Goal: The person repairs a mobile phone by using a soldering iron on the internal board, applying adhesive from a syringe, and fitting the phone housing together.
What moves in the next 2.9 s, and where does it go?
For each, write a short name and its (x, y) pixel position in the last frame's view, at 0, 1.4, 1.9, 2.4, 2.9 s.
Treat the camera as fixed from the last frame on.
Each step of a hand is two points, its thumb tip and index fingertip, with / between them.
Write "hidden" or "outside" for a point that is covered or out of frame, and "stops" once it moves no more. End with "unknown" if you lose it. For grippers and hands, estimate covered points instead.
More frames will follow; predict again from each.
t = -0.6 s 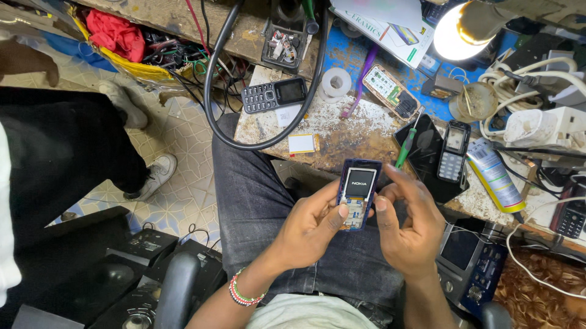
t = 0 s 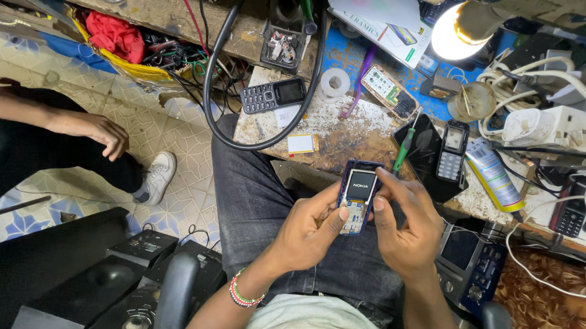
opened blue Nokia phone: (358, 196) (354, 197) (361, 200) (357, 196) (347, 181)
left hand: (349, 211)/(369, 184) (358, 222)/(367, 187) (359, 226)/(365, 187) (354, 222)/(365, 190) (341, 200)/(345, 166)
right hand: (380, 200)/(385, 173) (362, 229)/(372, 220) (379, 208)/(385, 189) (386, 199)/(394, 177) (346, 192)/(338, 185)

